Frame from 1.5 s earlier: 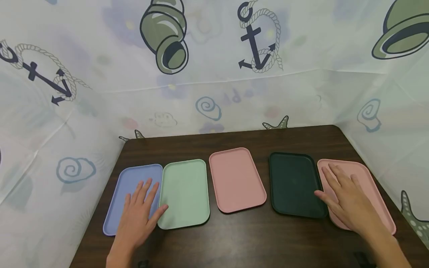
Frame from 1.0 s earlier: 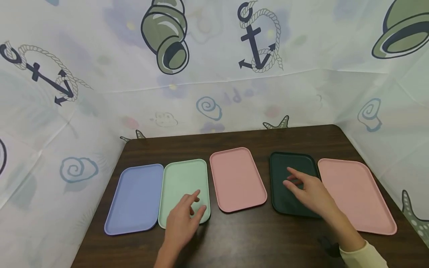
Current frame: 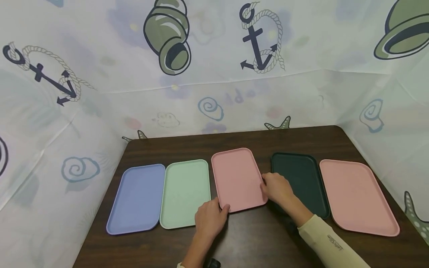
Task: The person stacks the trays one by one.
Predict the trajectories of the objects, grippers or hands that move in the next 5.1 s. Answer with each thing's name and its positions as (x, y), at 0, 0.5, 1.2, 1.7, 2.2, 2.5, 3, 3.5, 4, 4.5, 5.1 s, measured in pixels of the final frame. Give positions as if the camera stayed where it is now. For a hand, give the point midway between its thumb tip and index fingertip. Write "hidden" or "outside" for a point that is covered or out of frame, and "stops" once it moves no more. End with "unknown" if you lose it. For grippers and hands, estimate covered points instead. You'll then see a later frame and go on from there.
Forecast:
pink tray: (239, 179) (240, 181) (240, 173) (240, 170) stops
left hand: (219, 207) (218, 209) (215, 197) (215, 192) (217, 190) (217, 190) (217, 193) (218, 198) (245, 212) (266, 203) (270, 203)
right hand: (255, 182) (256, 183) (257, 177) (256, 174) (256, 171) (255, 172) (257, 171) (276, 183) (320, 200) (319, 208) (318, 211)

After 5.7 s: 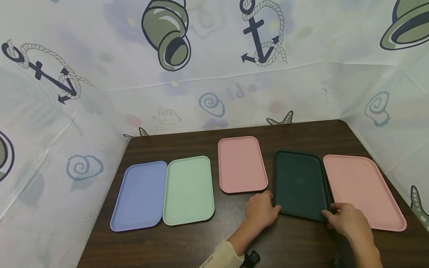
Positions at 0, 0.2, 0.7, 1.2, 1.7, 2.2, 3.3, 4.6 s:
dark green tray: (301, 185) (301, 187) (303, 186) (285, 181) (255, 179) (243, 169) (242, 163) (242, 163)
left hand: (270, 202) (270, 204) (272, 205) (259, 205) (232, 204) (219, 193) (217, 184) (215, 185)
right hand: (321, 209) (324, 212) (327, 212) (311, 202) (279, 195) (264, 184) (261, 177) (261, 178)

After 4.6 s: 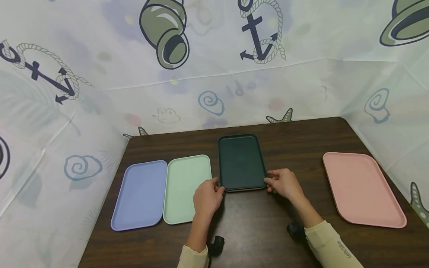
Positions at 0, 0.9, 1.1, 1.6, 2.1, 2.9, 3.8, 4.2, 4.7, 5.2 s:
light green tray: (189, 189) (189, 189) (189, 189) (189, 189) (189, 188) (191, 188) (194, 188) (204, 185) (226, 180) (239, 165)
left hand: (215, 183) (161, 215) (157, 223) (159, 220) (160, 218) (163, 218) (167, 216) (176, 212) (200, 205) (213, 187)
right hand: (261, 176) (242, 187) (227, 199) (211, 201) (205, 199) (210, 198) (214, 195) (225, 195) (246, 193) (259, 181)

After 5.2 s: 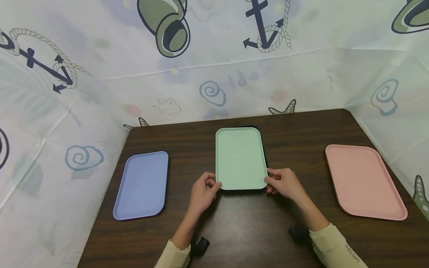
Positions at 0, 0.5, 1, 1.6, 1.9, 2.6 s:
left hand: (213, 180) (217, 173) stops
right hand: (260, 175) (262, 166) stops

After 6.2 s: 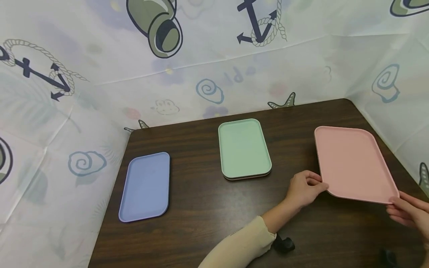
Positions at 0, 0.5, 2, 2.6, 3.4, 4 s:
pink tray: (354, 164) (318, 155) (245, 165) (246, 159) (244, 151) (243, 148)
left hand: (318, 184) (285, 181) (218, 190) (218, 181) (216, 172) (216, 169)
right hand: (385, 192) (351, 183) (269, 185) (267, 177) (264, 169) (263, 166)

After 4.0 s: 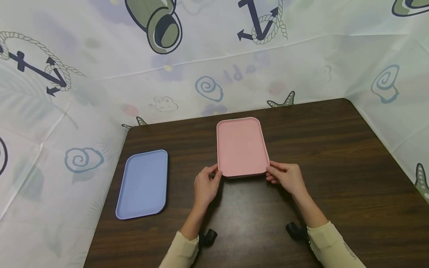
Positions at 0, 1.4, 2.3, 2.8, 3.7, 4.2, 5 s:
left hand: (214, 168) (217, 168) (219, 176) (205, 191) (124, 211) (111, 213) (120, 214)
right hand: (262, 165) (263, 163) (263, 165) (260, 165) (172, 208) (168, 201) (168, 199)

